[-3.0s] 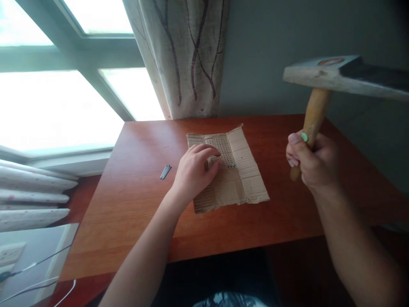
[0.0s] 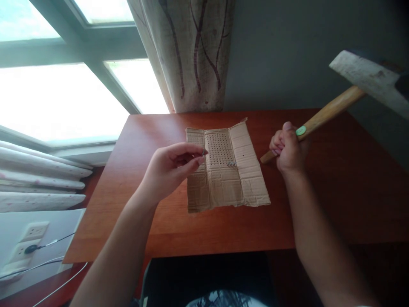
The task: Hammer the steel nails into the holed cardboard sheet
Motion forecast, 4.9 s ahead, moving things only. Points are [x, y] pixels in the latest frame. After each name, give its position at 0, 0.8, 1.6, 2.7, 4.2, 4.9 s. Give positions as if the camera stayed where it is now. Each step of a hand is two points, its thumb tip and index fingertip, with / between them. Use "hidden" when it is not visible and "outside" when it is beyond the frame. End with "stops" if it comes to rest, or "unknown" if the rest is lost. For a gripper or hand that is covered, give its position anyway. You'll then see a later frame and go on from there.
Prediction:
hammer with wooden handle: [334, 108] [332, 107] [334, 107] hidden [261, 154] [256, 159]
steel nail: [204, 153] [226, 158] [226, 159] [226, 161] stops
left hand: [204, 162]/[203, 154] [225, 160]/[225, 159] [223, 160]/[225, 160] [222, 162]/[224, 163] [222, 164]/[225, 165] [222, 165]/[224, 167]

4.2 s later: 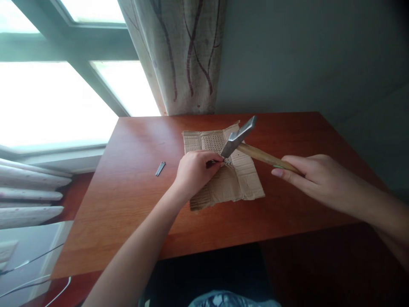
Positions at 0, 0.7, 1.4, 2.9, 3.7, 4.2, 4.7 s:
hammer with wooden handle: [254, 153] [250, 158] [248, 160] [311, 118] [313, 110] [298, 120] [306, 119]
left hand: [219, 164]/[222, 164] [219, 165]/[221, 166] [220, 165]/[219, 167] [221, 167]/[221, 163] [158, 166]/[158, 165] [160, 168]/[156, 170] [160, 168]/[157, 171]
right hand: [270, 172]/[292, 182] [269, 176]/[289, 185] [266, 177]/[286, 186] [285, 143]/[295, 158] [275, 124]/[276, 142] [265, 132]/[268, 149] [270, 132]/[271, 150]

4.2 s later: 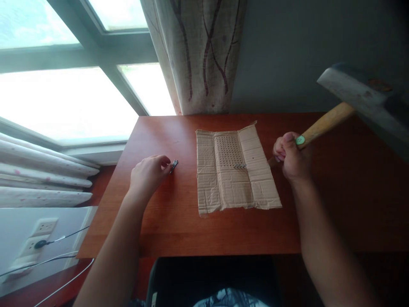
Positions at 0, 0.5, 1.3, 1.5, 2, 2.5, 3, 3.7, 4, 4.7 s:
hammer with wooden handle: [330, 120] [341, 120] stops
steel nail: hidden [172, 166] [169, 150] [193, 150] [231, 160] stops
left hand: [172, 165]/[169, 167] [172, 165]/[170, 168] [171, 154]/[169, 153] [195, 151]/[190, 148] [229, 162]/[229, 162] stops

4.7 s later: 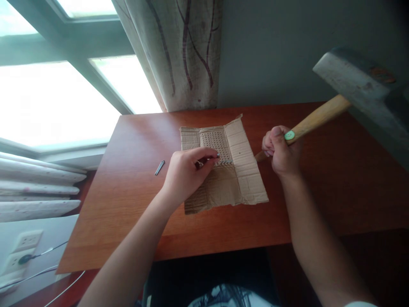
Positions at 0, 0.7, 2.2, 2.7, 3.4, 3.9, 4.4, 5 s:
hammer with wooden handle: [323, 113] [323, 113] [279, 126] [264, 143] [253, 151] [250, 154] [255, 147] [251, 156]
left hand: [214, 160]/[216, 159] [214, 160]/[216, 159] [215, 163]/[217, 164] [215, 163]/[217, 164] [213, 164]/[217, 165] [214, 165]/[216, 165] [215, 165]/[217, 165] [217, 167]/[214, 169]
right hand: [277, 128]/[277, 148] [275, 127]/[277, 148] [273, 152]/[285, 163] [278, 171]/[308, 178] [272, 173]/[300, 182] [268, 174]/[294, 183] [273, 172]/[302, 182] [267, 178]/[293, 187]

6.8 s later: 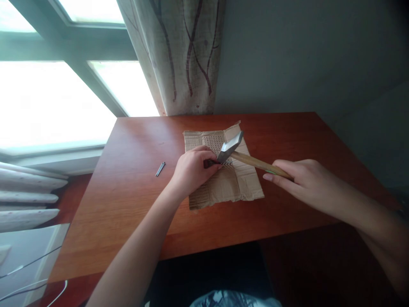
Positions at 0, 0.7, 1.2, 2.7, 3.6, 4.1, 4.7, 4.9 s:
hammer with wooden handle: [247, 159] [251, 156] [305, 112] [309, 114] [305, 116] stops
steel nail: hidden hidden hidden hidden [160, 167] [174, 153] [215, 157] [214, 158]
left hand: [218, 166]/[218, 166] [219, 166]/[218, 164] [219, 165]/[218, 163] [155, 165]/[153, 166] [161, 167]/[157, 173] [178, 157]/[173, 154] [212, 160]/[213, 160] [212, 161]/[212, 159]
right hand: [263, 176]/[281, 184] [267, 176]/[286, 183] [283, 131]/[289, 151] [282, 123]/[276, 142] [276, 125]/[274, 144] stops

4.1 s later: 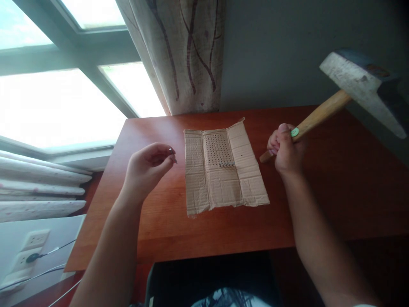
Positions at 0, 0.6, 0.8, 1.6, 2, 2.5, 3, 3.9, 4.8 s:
hammer with wooden handle: [324, 111] [325, 109] [325, 109] [325, 110] [325, 109] [292, 109] [261, 148] [246, 158] [248, 156]
steel nail: [173, 154] [215, 160] [215, 160] [216, 160] stops
left hand: [176, 159]/[173, 156] [212, 163]/[213, 162] [212, 163]/[213, 162] [212, 163]/[213, 162] [214, 164]/[215, 163] [213, 164]/[215, 165] stops
right hand: [285, 124]/[284, 145] [286, 124]/[284, 145] [287, 124]/[284, 146] [284, 123]/[284, 145] [286, 123]/[284, 145] [277, 134]/[282, 148] [280, 173]/[307, 185] [269, 176]/[292, 190] [268, 175]/[291, 189]

